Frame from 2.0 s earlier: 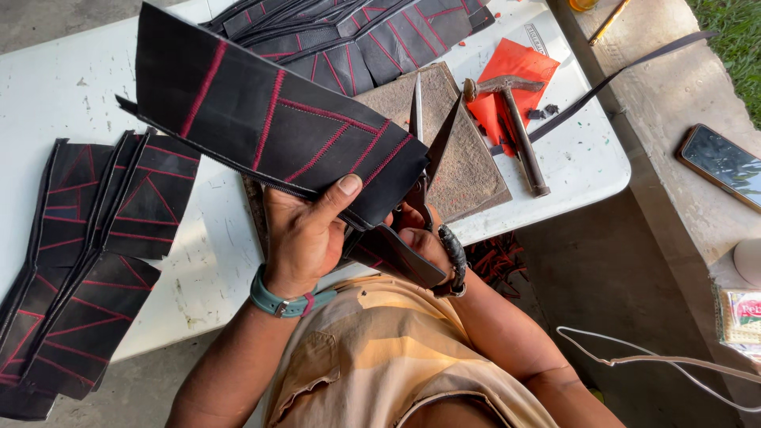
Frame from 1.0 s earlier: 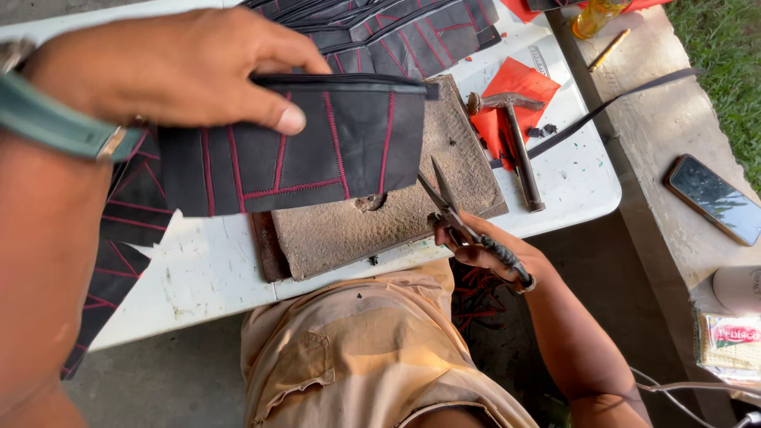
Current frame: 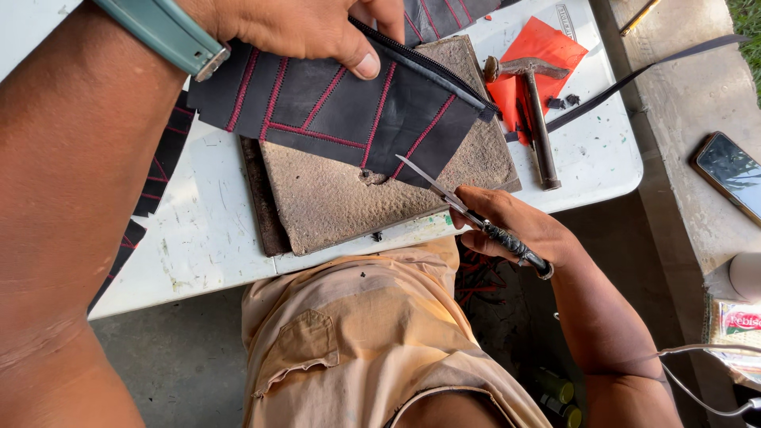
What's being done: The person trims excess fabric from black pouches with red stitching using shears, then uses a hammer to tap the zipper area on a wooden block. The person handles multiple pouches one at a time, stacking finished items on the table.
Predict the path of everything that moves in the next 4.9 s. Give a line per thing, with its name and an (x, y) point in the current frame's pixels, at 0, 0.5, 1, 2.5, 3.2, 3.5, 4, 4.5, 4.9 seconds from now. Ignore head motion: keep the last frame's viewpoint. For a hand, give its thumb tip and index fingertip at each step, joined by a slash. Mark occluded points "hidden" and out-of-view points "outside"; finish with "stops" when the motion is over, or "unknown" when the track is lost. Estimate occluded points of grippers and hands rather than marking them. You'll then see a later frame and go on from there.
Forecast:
black zippered pouch panel with red stitching: (339, 109) (344, 107) (346, 96) (361, 99) (421, 200) (417, 190) (415, 187) (358, 66) (298, 5)
large metal shears with wrapped handles: (466, 214) (471, 210) (552, 191) (559, 181) (541, 153) (525, 156) (523, 142) (609, 88) (619, 80)
left hand: (375, 74)/(397, 39) (376, 74)/(396, 47) (350, 54)/(362, 22) (363, 68)/(374, 37) (404, 197)/(410, 175) (396, 188)/(403, 166) (396, 185)/(402, 158) (277, 96)/(270, 84) (409, 76)/(410, 67)
right hand: (469, 242)/(465, 221) (471, 240)/(479, 226) (477, 230)/(457, 204) (457, 219)/(458, 204) (451, 211)/(436, 171) (455, 204)/(446, 173) (444, 185)/(435, 166) (577, 132)/(593, 113) (582, 124)/(614, 108)

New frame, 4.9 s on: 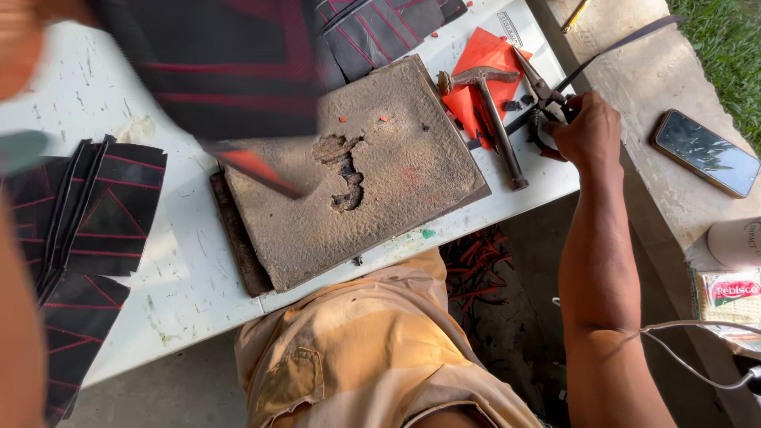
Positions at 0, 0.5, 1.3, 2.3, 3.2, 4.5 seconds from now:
black zippered pouch panel with red stitching: (226, 77) (341, 150) (358, 198) (352, 211) (349, 203) (346, 209)
large metal shears with wrapped handles: (545, 97) (509, 112) stops
metal cobbler's hammer: (493, 117) (493, 117) (494, 82) (531, 70) (558, 98) (499, 149)
orange fabric piece: (483, 77) (483, 77) (483, 77) (477, 75) (456, 77) (456, 77)
left hand: (342, 123)/(342, 115) (263, 166)/(239, 144) (391, 224)/(396, 198) (493, 51)/(486, 72) (238, 243)/(229, 252) (240, 249)/(241, 243)
right hand: (544, 130)/(572, 111) (503, 148)/(508, 133) (495, 134)/(516, 116) (499, 122)/(533, 112) (528, 123)/(556, 110) (513, 161)/(520, 161)

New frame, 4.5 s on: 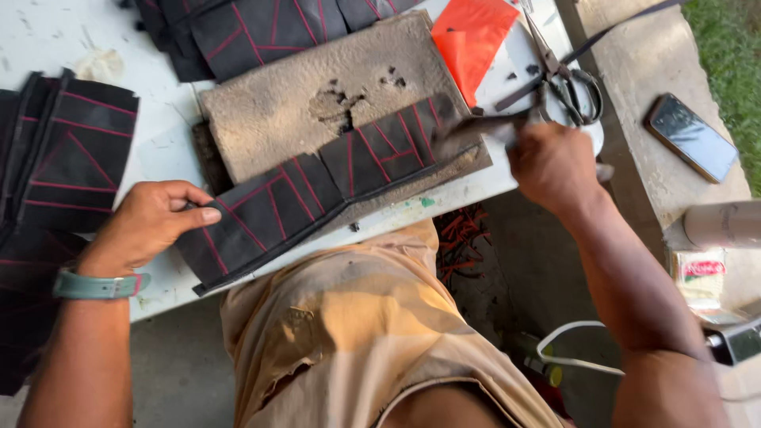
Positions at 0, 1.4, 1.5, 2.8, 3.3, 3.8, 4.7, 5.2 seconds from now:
black zippered pouch panel with red stitching: (331, 184) (388, 166) (389, 163) (384, 168) (389, 178) (396, 160) (389, 160) (376, 153)
metal cobbler's hammer: (511, 128) (497, 146) (517, 109) (470, 127) (443, 148) (417, 184) (392, 177) (368, 186)
left hand: (214, 225)/(215, 219) (290, 188)/(279, 183) (290, 190)/(281, 184) (300, 176)/(295, 168) (304, 176)/(297, 168) stops
right hand: (512, 142)/(519, 143) (510, 147)/(517, 154) (502, 146)/(519, 164) (461, 162)/(459, 147) (444, 159)/(435, 142) (438, 178)/(443, 172) (392, 175)/(381, 159) (382, 184)/(365, 174)

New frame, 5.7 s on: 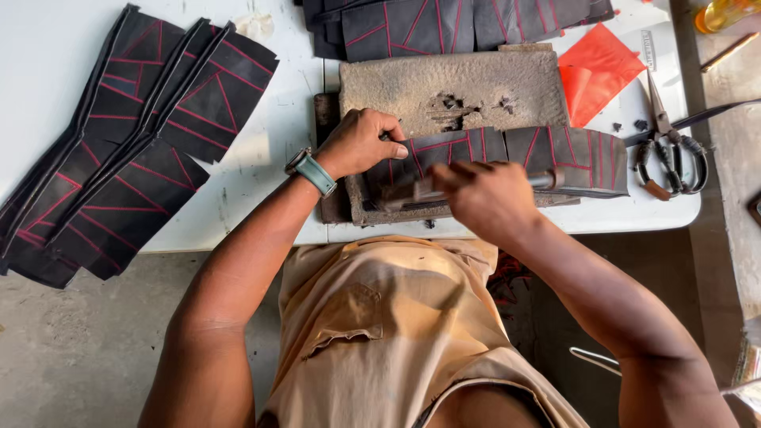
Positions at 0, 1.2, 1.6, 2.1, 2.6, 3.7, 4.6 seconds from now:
black zippered pouch panel with red stitching: (497, 155) (375, 146) (370, 143) (384, 133) (484, 126) stops
metal cobbler's hammer: (446, 190) (664, 146) (666, 144) (669, 132) outside (671, 127) outside
small metal punch: hidden hidden (502, 130) (488, 135) (513, 144) (523, 149) (583, 140)
left hand: (403, 148)/(398, 135) (310, 85)/(329, 18) (509, 155)/(501, 149) (501, 159)/(493, 153) (513, 166)/(507, 158) (524, 164)/(523, 151) (589, 161)/(577, 151)
right hand: (463, 173)/(452, 159) (616, 155)/(624, 148) (617, 154)/(623, 146) (622, 142)/(630, 136) outside (668, 150)/(693, 163) outside

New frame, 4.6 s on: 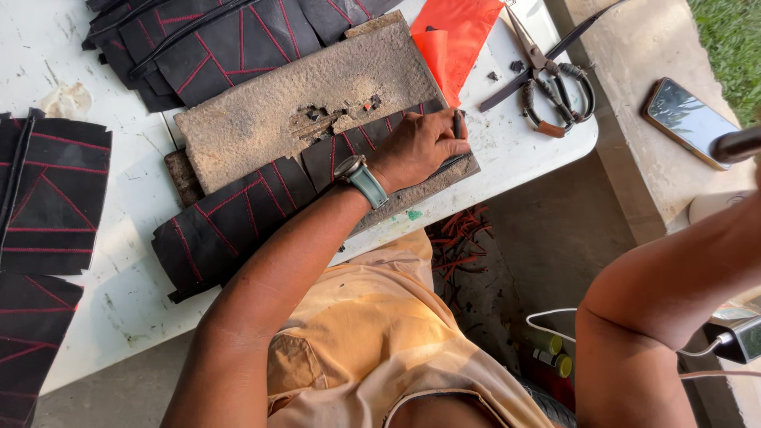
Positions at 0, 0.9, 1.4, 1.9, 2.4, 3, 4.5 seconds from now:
metal cobbler's hammer: (740, 145) (589, 91) (585, 98) (600, 98) (557, 92) (590, 48) (490, 119)
small metal punch: (458, 125) (461, 133) (472, 139) (360, 121) (322, 166) (342, 178) (312, 171)
left hand: (469, 144)/(457, 137) (469, 148)/(459, 138) (472, 151)/(465, 137) (372, 130)/(366, 139) (335, 186)/(329, 181) (345, 194)/(338, 183) (331, 190)/(325, 186)
right hand: (640, 110)/(653, 99) (587, 124)/(609, 105) (577, 123)/(593, 117) (557, 133)/(561, 112) (516, 133)/(526, 107) (537, 124)/(548, 109) (469, 156)/(480, 132)

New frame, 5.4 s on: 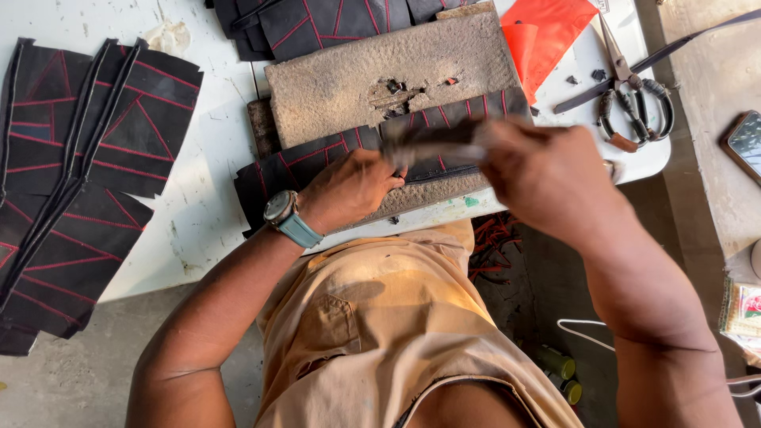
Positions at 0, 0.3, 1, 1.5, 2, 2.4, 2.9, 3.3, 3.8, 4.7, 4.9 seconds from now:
black zippered pouch panel with red stitching: (383, 149) (383, 149) (383, 149) (474, 127) (470, 104) stops
metal cobbler's hammer: (470, 143) (666, 92) (598, 103) (614, 111) (599, 112) (565, 108) (571, 97) (423, 122) (469, 57) (598, 20) (569, 15)
small metal punch: (398, 169) (398, 168) (408, 169) (460, 90) (373, 110) (333, 147) (339, 150) (353, 161) (345, 166) (443, 59) hidden
left hand: (404, 184)/(400, 168) (401, 184)/(394, 171) (413, 179)/(405, 170) (481, 91)/(463, 100) (385, 122)/(377, 124) (350, 165)/(344, 165) (353, 170)/(346, 161) (360, 177)/(354, 165) (355, 176)/(351, 164) (433, 78)/(416, 71) (451, 66)/(443, 67)
right hand: (490, 154)/(509, 152) (542, 151)/(536, 154) (570, 142)/(592, 129) (582, 149)/(612, 144) (552, 140)/(576, 108) (527, 137)/(556, 111) (527, 130)/(560, 114) (448, 138)/(473, 147) (465, 86)/(478, 73) (598, 50)/(614, 21) (571, 49)/(576, 23)

